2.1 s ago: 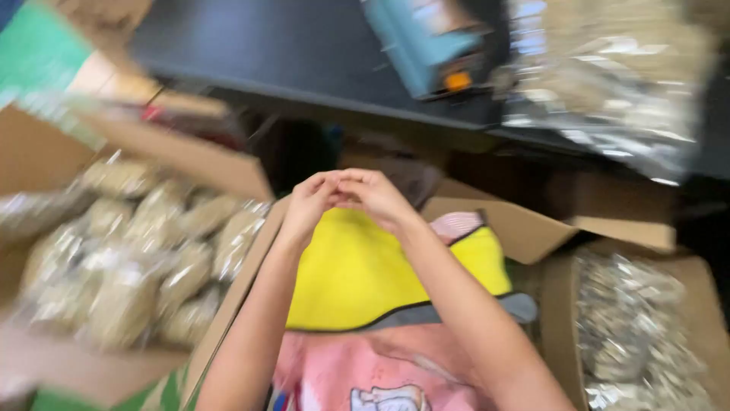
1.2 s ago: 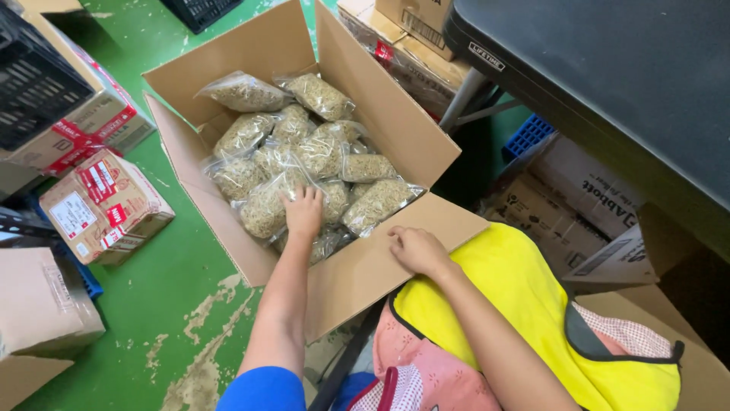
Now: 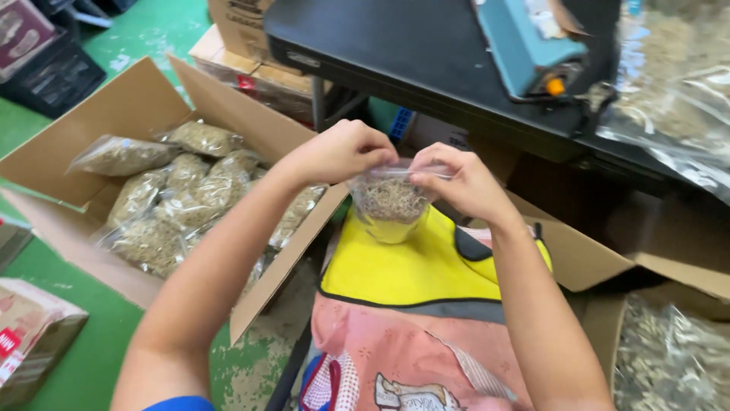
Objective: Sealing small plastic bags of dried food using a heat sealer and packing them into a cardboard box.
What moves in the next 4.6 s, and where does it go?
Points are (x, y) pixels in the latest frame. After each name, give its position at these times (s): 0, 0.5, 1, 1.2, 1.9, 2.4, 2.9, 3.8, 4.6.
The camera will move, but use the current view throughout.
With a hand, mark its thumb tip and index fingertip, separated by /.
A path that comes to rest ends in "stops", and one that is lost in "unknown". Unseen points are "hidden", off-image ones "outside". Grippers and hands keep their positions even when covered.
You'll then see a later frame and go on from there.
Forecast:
clear zip bag of dried fish: (391, 202) (418, 226) (418, 223) (442, 224) (500, 238) (442, 239) (444, 248) (439, 240) (427, 265)
yellow and gray cloth: (416, 268) (416, 268) (416, 268) (416, 268) (424, 264) (413, 255) (409, 253) (417, 267) (416, 272)
left hand: (393, 158)/(397, 164) (410, 179)/(405, 179) (403, 159)/(406, 165) (406, 140)/(406, 153) (439, 172)/(438, 181) (438, 162)/(431, 172) (420, 189)/(429, 182) (406, 160)/(407, 153) (481, 152)/(487, 142)
right hand: (411, 183)/(406, 174) (411, 193)/(421, 184) (421, 200)/(433, 195) (445, 216)/(463, 214) (558, 319)/(549, 308) (445, 234)/(451, 205) (430, 191)/(431, 169) (466, 224)/(462, 191) (442, 232)/(445, 215)

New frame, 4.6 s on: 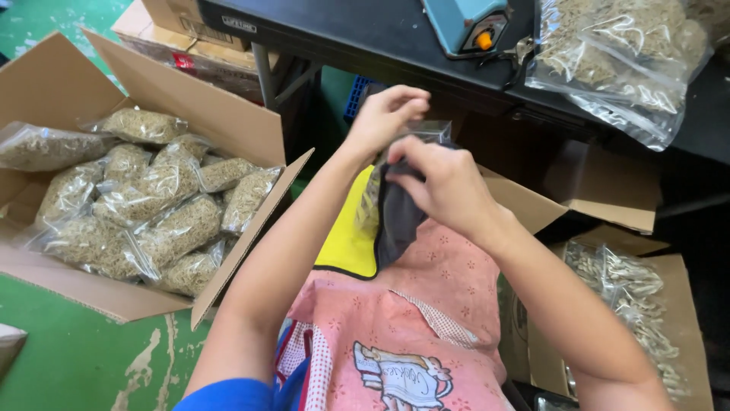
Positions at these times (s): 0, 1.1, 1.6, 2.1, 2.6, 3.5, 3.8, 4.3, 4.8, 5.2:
clear zip bag of dried fish: (372, 196) (369, 176) (369, 179) (383, 177) (382, 176) (375, 191) (355, 211) (342, 227) (340, 221) (335, 208)
yellow and gray cloth: (371, 223) (373, 224) (370, 230) (413, 217) (406, 238) stops
left hand: (424, 103)/(429, 93) (370, 131)/(369, 125) (347, 132)/(346, 126) (356, 139)/(357, 138) (351, 139)/(350, 136) (398, 161)/(389, 153) (366, 163)/(359, 136) (357, 238)/(366, 202) (383, 243)/(365, 216) (368, 229)/(356, 204)
right hand: (390, 178)/(391, 158) (399, 160)/(402, 131) (432, 178)/(423, 155) (548, 211)/(544, 179) (444, 156)/(443, 130) (385, 153)/(391, 146) (373, 169)/(373, 177) (406, 190)/(409, 180) (298, 213)/(306, 222) (299, 211)/(309, 209)

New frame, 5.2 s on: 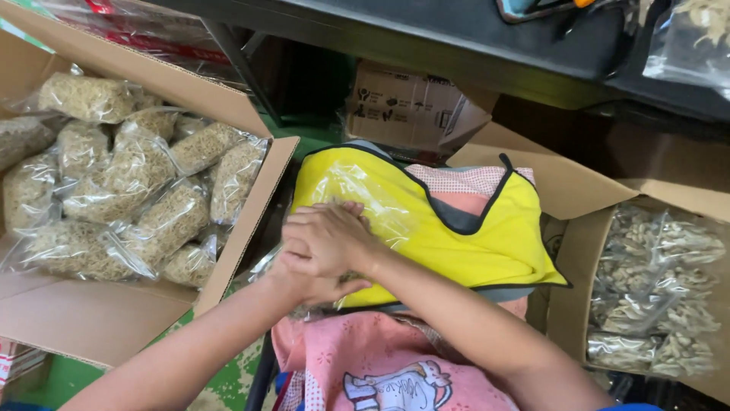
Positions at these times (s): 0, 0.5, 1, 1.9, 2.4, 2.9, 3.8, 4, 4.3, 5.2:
clear zip bag of dried fish: (331, 240) (331, 250) (339, 253) (340, 252) (342, 250) (339, 247) (356, 230) (366, 124) outside outside
blue heat sealer: (536, 7) (536, 7) (536, 7) (536, 7) (536, 7) (536, 7) (536, 7) (536, 7) (536, 7) outside
left hand: (373, 268)/(359, 219) (367, 279)/(355, 230) (376, 282)/(372, 221) (380, 278)/(375, 217) (381, 276)/(374, 215) (380, 275)/(372, 211) (300, 205)/(299, 158) (237, 121)/(276, 90) outside outside
right hand: (284, 257)/(298, 246) (326, 230)/(328, 213) (411, 236)/(402, 222) (382, 212)/(387, 205) (363, 202)/(368, 192) (343, 184)/(352, 179) (393, 185)/(392, 185) (508, 67)/(501, 80) outside outside

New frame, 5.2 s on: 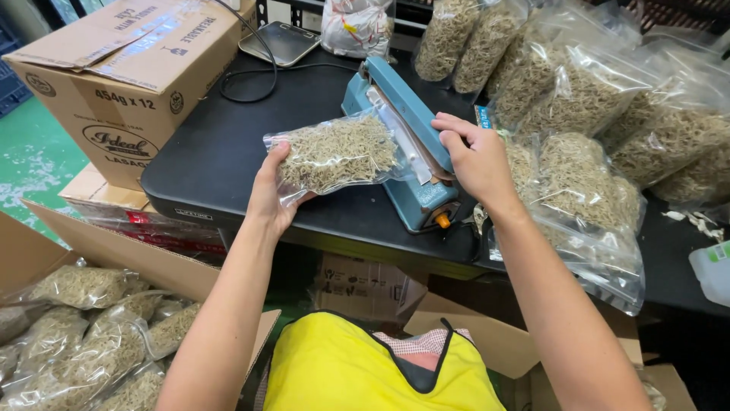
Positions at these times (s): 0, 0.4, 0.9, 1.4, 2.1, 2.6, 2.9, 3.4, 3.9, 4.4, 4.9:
clear zip bag of dried fish: (339, 154) (339, 153) (339, 152) (339, 152) (339, 152) (338, 152) (339, 153) (335, 143) (343, 151) (324, 148) (350, 184)
blue heat sealer: (405, 137) (403, 139) (401, 138) (399, 138) (395, 139) (393, 139) (396, 140) (404, 140) (423, 134) (449, 159) (415, 187)
left hand: (288, 140)/(300, 145) (288, 140)/(299, 145) (288, 138)/(299, 144) (288, 137)/(300, 142) (289, 137)/(300, 142) (291, 137)/(299, 142) (289, 136)/(298, 139) (239, 161)/(290, 147) (398, 151)/(368, 148) (377, 169)/(346, 148) (369, 256)/(344, 200)
right hand: (443, 134)/(431, 120) (444, 137)/(430, 123) (442, 138)/(429, 124) (443, 138)/(430, 124) (442, 138)/(429, 123) (443, 140)/(430, 125) (440, 144)/(430, 149) (444, 142)/(442, 155) (449, 141)/(442, 153) (449, 127)/(455, 108) (434, 246)/(451, 235)

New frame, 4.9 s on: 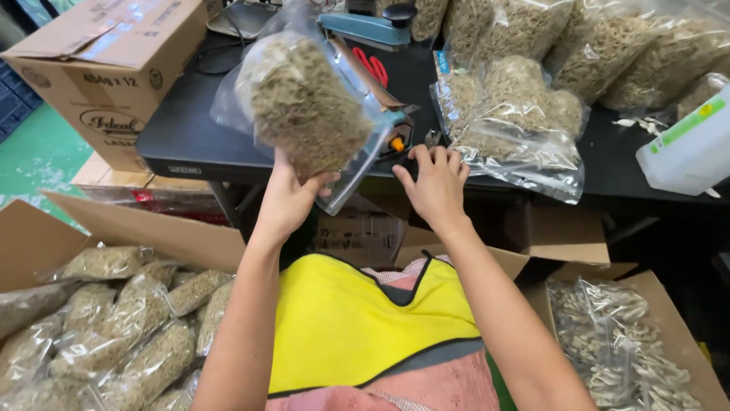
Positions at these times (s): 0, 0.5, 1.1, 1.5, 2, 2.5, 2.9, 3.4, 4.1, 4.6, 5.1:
clear zip bag of dried fish: (306, 112) (355, 137) (376, 121) (402, 124) (415, 130) (424, 132) (490, 134) (619, 159) stops
metal hole punch: (432, 142) (449, 187) (435, 256) (422, 256) (428, 255) (433, 255) (487, 255) (599, 231) (592, 235) (512, 239) (470, 227)
clear zip bag of dried fish: (459, 105) (459, 105) (459, 105) (459, 105) (459, 105) (459, 105) (459, 105) (459, 105) (459, 105) (459, 105) (462, 140)
left hand: (331, 172)/(304, 129) (322, 170)/(326, 172) (336, 179)/(337, 171) (358, 180)/(359, 168) (371, 184)/(372, 172) (384, 186)/(385, 175) (456, 175)/(460, 168) (598, 166)/(579, 157) (581, 228)/(584, 248) (483, 176)/(486, 179) (469, 201)/(463, 198)
right hand: (398, 171)/(413, 161) (476, 200)/(469, 192) (445, 281)/(418, 240) (402, 271)/(402, 261) (404, 256)/(407, 266) (400, 266)/(414, 269) (462, 268)/(461, 263) (582, 236)/(589, 229) (581, 244)/(584, 236) (499, 249)/(501, 242) (454, 247)/(455, 243)

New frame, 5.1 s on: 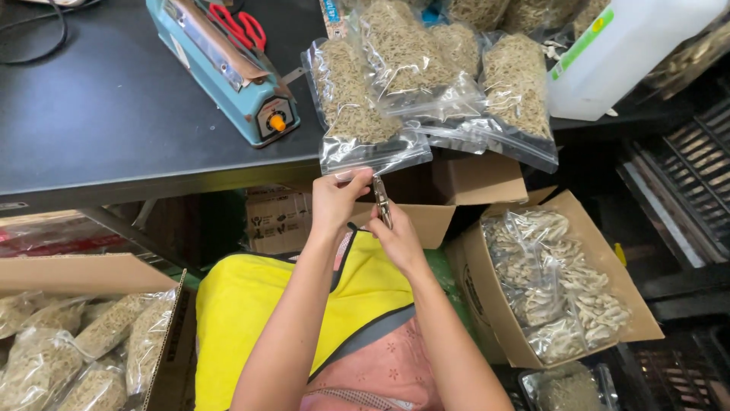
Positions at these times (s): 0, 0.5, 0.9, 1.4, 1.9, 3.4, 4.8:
metal hole punch: (381, 200) (380, 191) (381, 192) (430, 190) (415, 172) (366, 183) hidden
clear zip bag of dried fish: (354, 103) (353, 103) (353, 102) (339, 95) (339, 95) (339, 95) (595, 297)
clear zip bag of dried fish: (405, 55) (405, 55) (405, 55) (405, 55) (404, 75) (398, 79) (663, 249)
left hand: (374, 172)/(369, 169) (371, 171)/(367, 167) (370, 172)/(367, 169) (411, 128)/(400, 132) (405, 139)/(401, 137) (371, 195)/(371, 179) (558, 312)/(599, 277)
right hand: (368, 224)/(370, 219) (368, 209)/(367, 212) (368, 212)/(369, 218) (413, 207)/(410, 208) (391, 193)/(391, 191) (372, 211)/(360, 192) (675, 306)/(660, 319)

